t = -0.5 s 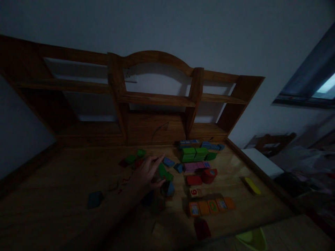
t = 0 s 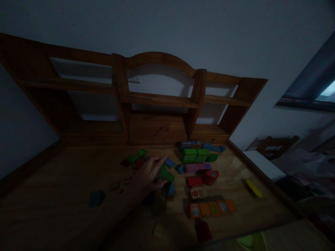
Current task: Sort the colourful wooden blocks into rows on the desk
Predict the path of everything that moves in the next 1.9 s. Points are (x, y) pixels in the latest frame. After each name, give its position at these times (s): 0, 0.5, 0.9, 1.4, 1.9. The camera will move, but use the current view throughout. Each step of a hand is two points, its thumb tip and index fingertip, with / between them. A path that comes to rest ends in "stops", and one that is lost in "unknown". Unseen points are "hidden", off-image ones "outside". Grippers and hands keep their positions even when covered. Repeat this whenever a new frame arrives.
green wooden block: (164, 172) (164, 172) (176, 179) (237, 145) (218, 148)
left hand: (164, 179)/(166, 156) (167, 182)/(168, 158) (172, 190)/(176, 169) (169, 183)/(174, 166) (166, 179)/(174, 164)

